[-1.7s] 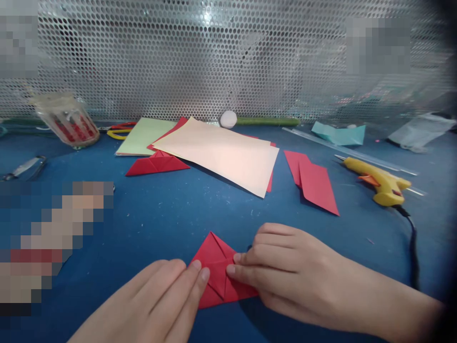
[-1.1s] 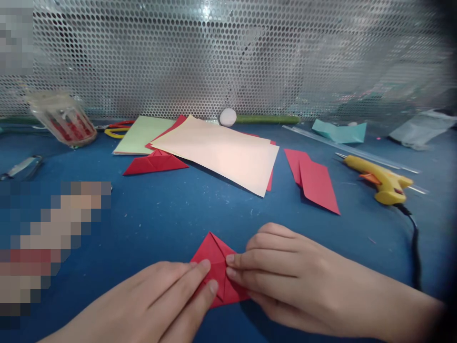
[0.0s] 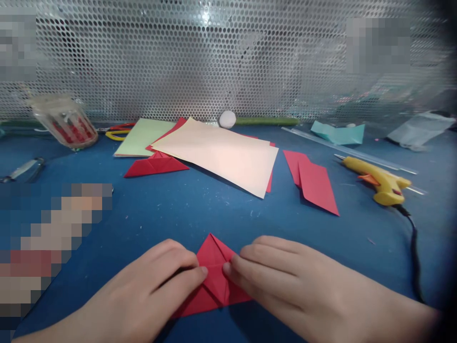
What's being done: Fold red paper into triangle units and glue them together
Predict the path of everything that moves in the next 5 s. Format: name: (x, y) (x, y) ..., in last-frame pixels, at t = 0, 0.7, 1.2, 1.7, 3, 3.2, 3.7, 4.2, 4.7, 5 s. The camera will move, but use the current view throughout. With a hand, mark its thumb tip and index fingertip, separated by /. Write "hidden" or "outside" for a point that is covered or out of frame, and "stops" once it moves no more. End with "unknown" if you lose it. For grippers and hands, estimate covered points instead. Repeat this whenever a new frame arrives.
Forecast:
red folded paper triangle: (216, 278) (215, 279) (222, 277) (221, 267) (216, 260) stops
yellow hot glue gun: (378, 179) (378, 179) (375, 162) (373, 154) (275, 223) (275, 223) (276, 223) (295, 221) (301, 242) (295, 253)
left hand: (182, 277)/(210, 278) (183, 295)/(205, 278) (185, 276)/(201, 286) (194, 275)/(212, 262) (189, 275)/(209, 247) stops

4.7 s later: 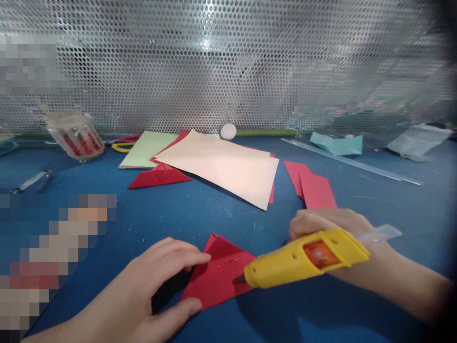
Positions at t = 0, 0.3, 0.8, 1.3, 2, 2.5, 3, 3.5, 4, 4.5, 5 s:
yellow hot glue gun: (307, 258) (302, 270) (282, 261) (289, 251) (292, 242) (293, 256) (294, 263) (284, 252) (281, 262) (287, 256) (298, 258)
right hand: (289, 233)/(301, 245) (284, 241)/(295, 253) (277, 236)/(280, 249) (271, 233)/(290, 244) (280, 230)/(297, 245) (278, 233)/(306, 251) (274, 236)/(300, 257) (269, 235)/(297, 252) (270, 238)/(291, 256) (280, 239)/(298, 253) (290, 235)/(311, 256)

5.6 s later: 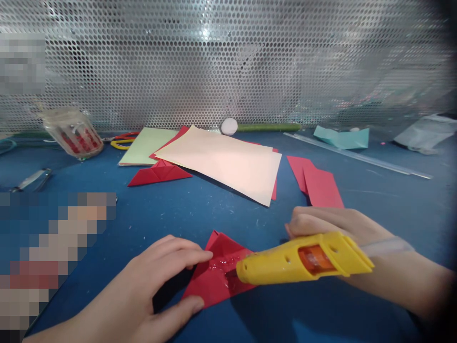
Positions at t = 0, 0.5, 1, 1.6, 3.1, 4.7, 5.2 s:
yellow hot glue gun: (303, 260) (290, 248) (265, 231) (275, 239) (278, 234) hidden hidden
right hand: (295, 236)/(312, 253) (291, 226)/(314, 250) (296, 222)/(290, 230) (319, 236)/(299, 242) (311, 227)/(292, 233) unknown

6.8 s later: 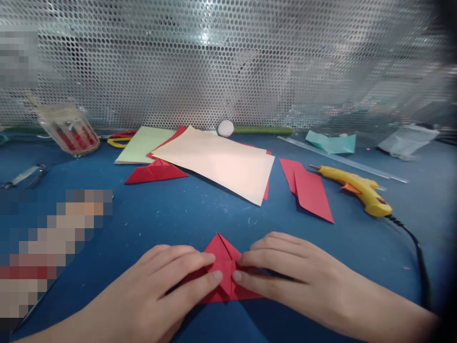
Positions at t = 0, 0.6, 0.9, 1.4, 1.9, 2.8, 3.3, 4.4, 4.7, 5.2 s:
left hand: (188, 291)/(221, 281) (179, 295)/(219, 284) (184, 295)/(218, 282) (205, 313)/(224, 287) (199, 304)/(224, 290) (187, 291)/(220, 287) (198, 304)/(221, 295) (173, 293)/(210, 273) (182, 285)/(206, 260) (176, 296)/(203, 279)
right hand: (254, 283)/(233, 283) (263, 280)/(229, 277) (261, 278)/(230, 278) (266, 290)/(236, 284) (267, 294)/(235, 285) (261, 284)/(232, 286) (257, 289)/(232, 293) (261, 251)/(232, 269) (269, 243)/(234, 258) (260, 212)/(249, 211)

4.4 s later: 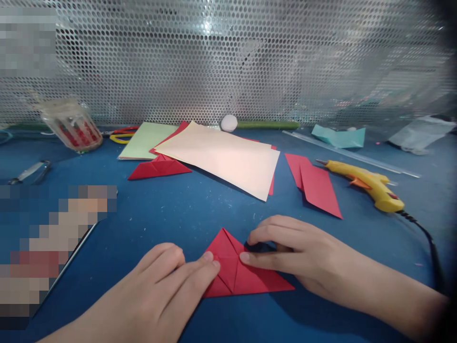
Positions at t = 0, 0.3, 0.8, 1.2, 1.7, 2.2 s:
red folded paper triangle: (231, 269) (228, 269) (227, 269) (184, 215) (146, 168) (143, 174)
left hand: (179, 286)/(215, 267) (188, 279)/(211, 254) (181, 289)/(208, 273) unknown
right hand: (267, 246)/(237, 264) (275, 238)/(239, 253) (265, 207)/(253, 206) (261, 207)/(251, 187) (261, 205)/(247, 189) (254, 197)/(250, 178)

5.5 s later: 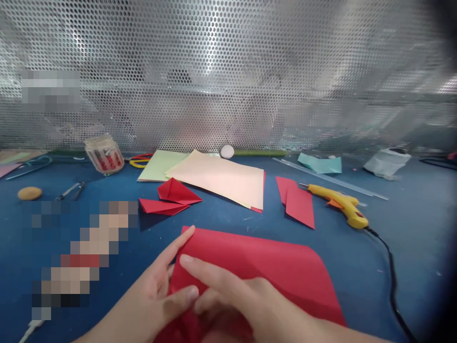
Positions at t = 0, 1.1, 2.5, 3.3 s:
large red paper sheet: (257, 278) (218, 274) (240, 296) (239, 293)
left hand: (203, 275)/(189, 226) (200, 266)/(191, 239) unknown
right hand: outside/(168, 275) (225, 234)/(237, 215) (221, 254)/(230, 269) (220, 254)/(233, 269)

